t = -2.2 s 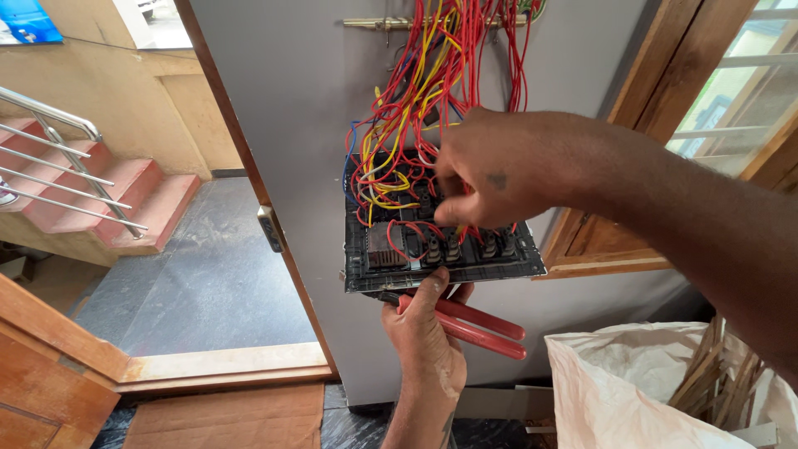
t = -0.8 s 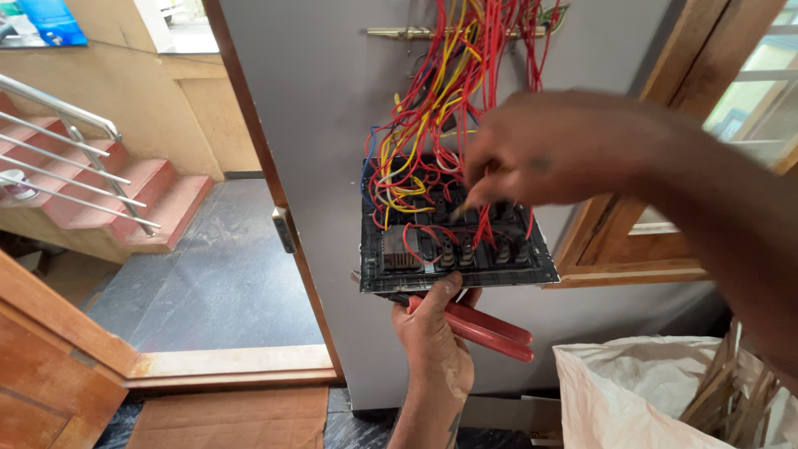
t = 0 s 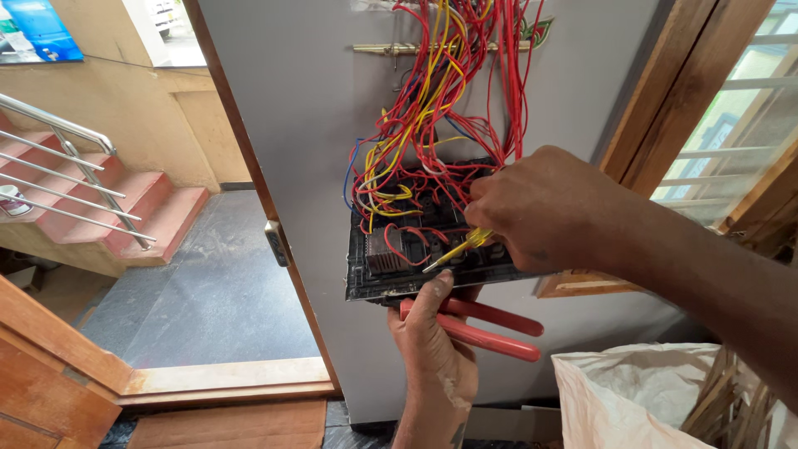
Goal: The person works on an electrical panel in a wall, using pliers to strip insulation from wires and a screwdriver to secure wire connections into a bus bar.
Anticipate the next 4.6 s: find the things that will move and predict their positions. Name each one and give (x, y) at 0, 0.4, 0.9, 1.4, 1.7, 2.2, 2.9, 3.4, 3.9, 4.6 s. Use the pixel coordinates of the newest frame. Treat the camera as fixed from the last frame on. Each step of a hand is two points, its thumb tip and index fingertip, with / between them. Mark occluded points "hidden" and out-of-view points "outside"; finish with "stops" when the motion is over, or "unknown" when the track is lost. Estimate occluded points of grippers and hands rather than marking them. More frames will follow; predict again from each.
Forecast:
red-handled pliers: (458, 321) (463, 313) (460, 309) (467, 308) (470, 304) (475, 299) (469, 298) stops
yellow screwdriver: (476, 238) (473, 230) (464, 227) (481, 215) (473, 223) (475, 224) (495, 199) (474, 177) (461, 178) (447, 177)
left hand: (442, 278)/(419, 263) (445, 274)/(421, 267) (442, 277)/(420, 271) (450, 270)/(422, 263) (468, 263)/(421, 251) (466, 247)/(419, 242) stops
right hand: (509, 235)/(490, 227) (503, 241)/(487, 223) (475, 247)/(479, 227) (501, 225)/(487, 216) (499, 226)/(481, 224) (496, 229)/(468, 225) (484, 200)/(496, 191) (455, 173)/(477, 156) (442, 198)/(453, 163) (418, 199)/(425, 131)

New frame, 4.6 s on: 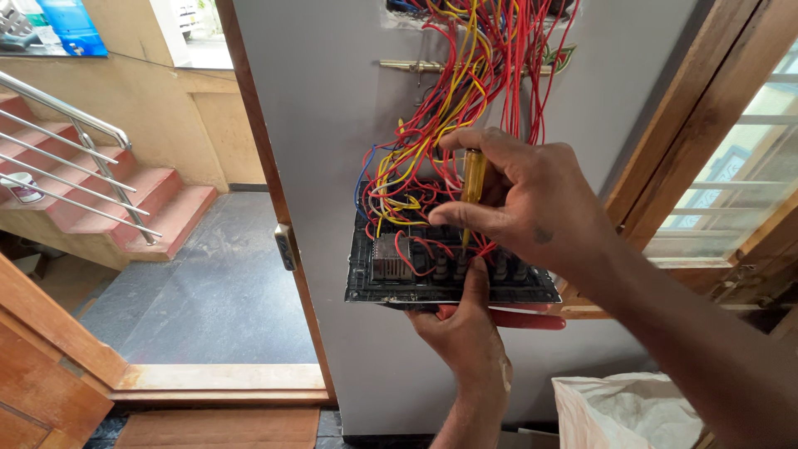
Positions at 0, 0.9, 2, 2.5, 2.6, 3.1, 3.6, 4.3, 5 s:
red-handled pliers: (479, 316) (477, 317) (486, 320) (498, 310) (499, 310) (506, 308) (504, 300) (502, 291) (501, 299)
yellow screwdriver: (471, 196) (481, 200) hidden hidden (543, 221) (576, 203) (613, 183) (599, 186) (584, 190)
bunch of red wires: (514, 112) (514, 112) (527, 131) (539, 126) (545, 126) (546, 119) (542, 122) (542, 121) (533, 117)
left hand: (477, 263)/(430, 258) (478, 265)/(425, 259) (482, 289)/(444, 269) (491, 267)/(452, 257) (490, 263)/(451, 254) (488, 260)/(452, 253) (506, 251)/(452, 241) (515, 236)/(454, 234) (520, 239)/(471, 234)
right hand: (442, 215)/(453, 150) (451, 191)/(461, 151) (513, 251)/(500, 243) (517, 246)/(500, 231) (521, 241)/(505, 228) (545, 229)/(521, 220) (560, 227)/(522, 229) (534, 232)/(517, 224) (569, 213)/(538, 189)

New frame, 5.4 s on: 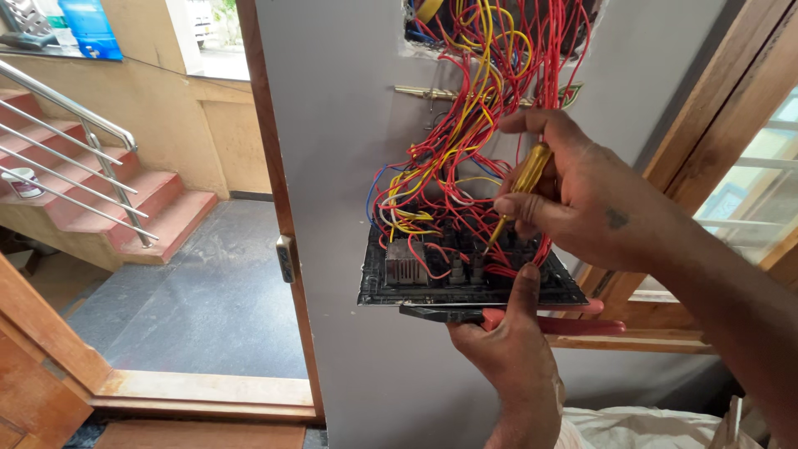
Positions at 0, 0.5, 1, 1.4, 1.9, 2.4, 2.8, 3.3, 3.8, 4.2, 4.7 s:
yellow screwdriver: (519, 193) (499, 195) (491, 196) (491, 194) (497, 197) (498, 198) (494, 211) (485, 234) (490, 210) (506, 218) (498, 240)
left hand: (527, 265)/(477, 253) (529, 269)/(471, 249) (526, 270)/(466, 254) (528, 272)/(471, 258) (533, 271)/(473, 256) (530, 274)/(477, 260) (536, 280)/(478, 262) (532, 282)/(472, 263) (534, 280)/(471, 262) (537, 277)/(459, 260) (531, 280)/(471, 265)
right hand: (497, 198)/(509, 131) (468, 205)/(485, 152) (465, 199)/(479, 153) (465, 192)/(471, 139) (467, 173)/(469, 145) (465, 186)/(472, 155) (497, 246)/(492, 230) (491, 250)/(486, 226) (498, 241)/(484, 222) (514, 248)/(512, 219) (523, 244)/(545, 222)

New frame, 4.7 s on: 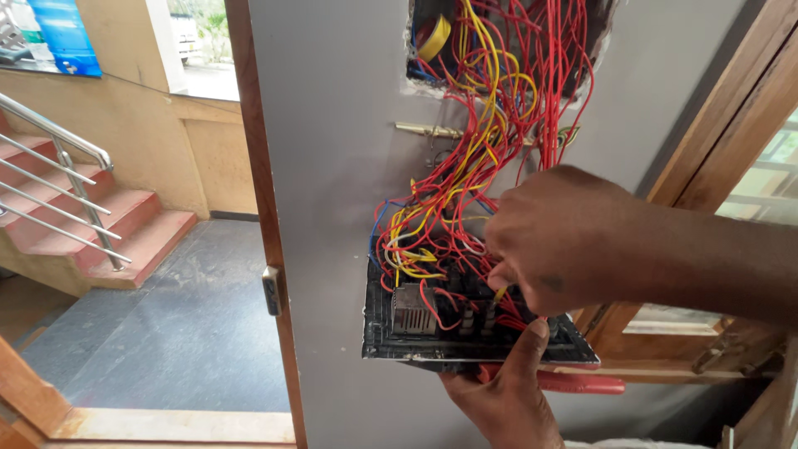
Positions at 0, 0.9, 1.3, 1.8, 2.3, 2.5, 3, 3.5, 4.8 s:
red-handled pliers: (511, 375) (509, 371) (514, 378) (507, 371) (508, 373) (503, 370) (502, 369) (492, 376) (499, 377)
yellow screwdriver: (505, 282) (500, 279) (505, 288) (503, 282) (503, 289) (499, 288) (493, 267) hidden (501, 289)
left hand: (539, 322)/(474, 303) (542, 323)/(468, 301) (540, 323)/(464, 297) (544, 323)/(461, 296) (543, 325)/(465, 295) (542, 323)/(468, 297) (538, 324)/(456, 298) (536, 328)/(468, 297) (519, 333)/(471, 312)
right hand: (531, 287)/(554, 264) (528, 274)/(516, 262) (534, 287)/(529, 269) (533, 270)/(509, 265) (535, 277)/(499, 264) (528, 272)/(509, 261) (510, 282)/(487, 269) (547, 319)/(534, 283) (531, 273)/(509, 263)

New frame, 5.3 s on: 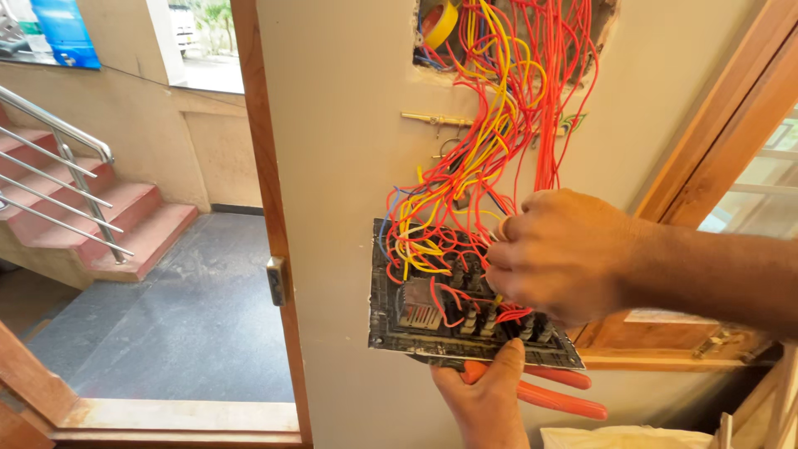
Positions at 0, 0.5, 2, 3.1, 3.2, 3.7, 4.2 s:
red-handled pliers: (501, 375) (500, 372) (494, 382) (495, 386) (494, 385) (487, 385) (481, 389)
bunch of red wires: (546, 160) (549, 159) (548, 161) (528, 164) (528, 165) (528, 166) (523, 169)
left hand: (513, 340)/(460, 314) (515, 340)/(468, 312) (510, 350)/(475, 318) (505, 350)/(459, 328) (507, 352)/(456, 324) (501, 352)/(462, 323) (497, 356)/(456, 331)
right hand: (543, 297)/(518, 276) (542, 290)/(519, 275) (533, 296)/(514, 292) (538, 323)/(528, 298) (537, 329)/(523, 304) (524, 326)/(504, 291) (546, 334)/(538, 315)

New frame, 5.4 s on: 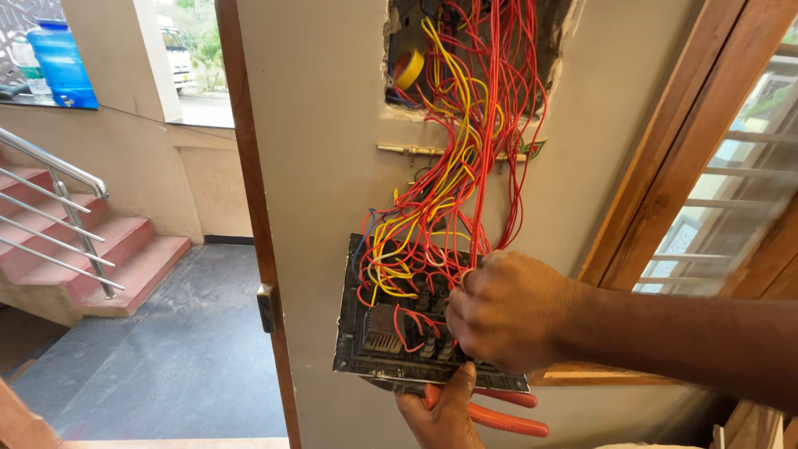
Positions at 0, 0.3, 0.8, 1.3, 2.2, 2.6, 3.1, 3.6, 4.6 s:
left hand: (466, 369)/(425, 344) (470, 364)/(436, 336) (464, 361)/(428, 334) (461, 361)/(427, 338) (462, 363)/(428, 338) (461, 362)/(414, 336) (459, 366)/(418, 341) (457, 367)/(405, 350) (464, 362)/(428, 338)
right hand: (481, 338)/(478, 316) (499, 337)/(489, 315) (485, 325)/(481, 306) (488, 338)/(491, 324) (493, 322)/(485, 303) (508, 335)/(485, 321) (482, 329)/(477, 309) (501, 341)/(494, 330) (487, 328)/(473, 301)

